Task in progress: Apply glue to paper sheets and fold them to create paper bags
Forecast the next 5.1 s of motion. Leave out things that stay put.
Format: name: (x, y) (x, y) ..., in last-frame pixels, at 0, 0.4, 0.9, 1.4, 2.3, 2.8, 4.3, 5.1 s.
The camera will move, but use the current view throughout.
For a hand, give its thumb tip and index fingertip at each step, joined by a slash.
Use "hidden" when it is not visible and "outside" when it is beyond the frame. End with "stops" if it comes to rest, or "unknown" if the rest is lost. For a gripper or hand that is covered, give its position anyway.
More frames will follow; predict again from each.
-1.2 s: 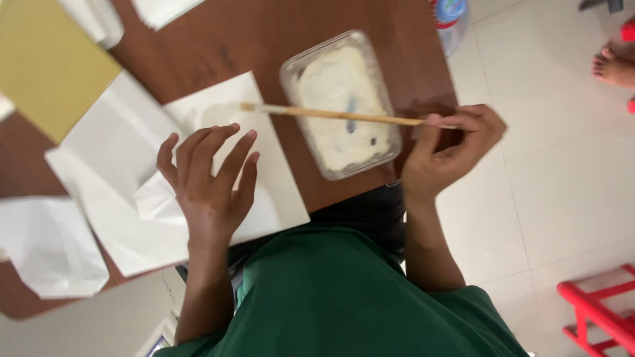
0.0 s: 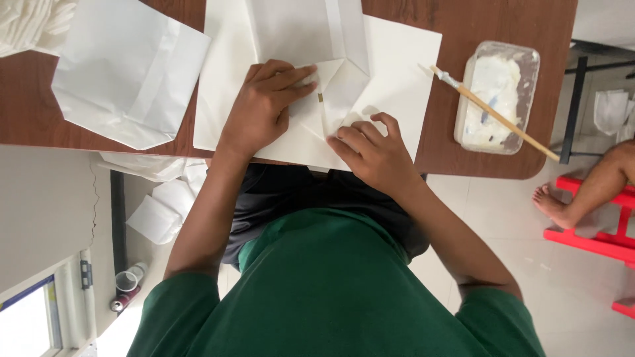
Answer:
left hand: (280, 99)/(316, 83) (282, 93)/(307, 88) (311, 118)/(301, 98) (314, 101)/(297, 95) (303, 91)/(320, 83) (311, 88)/(320, 81) (315, 90)/(308, 59) (317, 114)/(312, 107)
right hand: (343, 134)/(333, 140) (336, 126)/(334, 132) (327, 93)/(330, 88) (336, 92)/(345, 91) (331, 87)/(339, 89) (342, 97)/(341, 79) (322, 102)/(333, 63) (336, 106)/(343, 106)

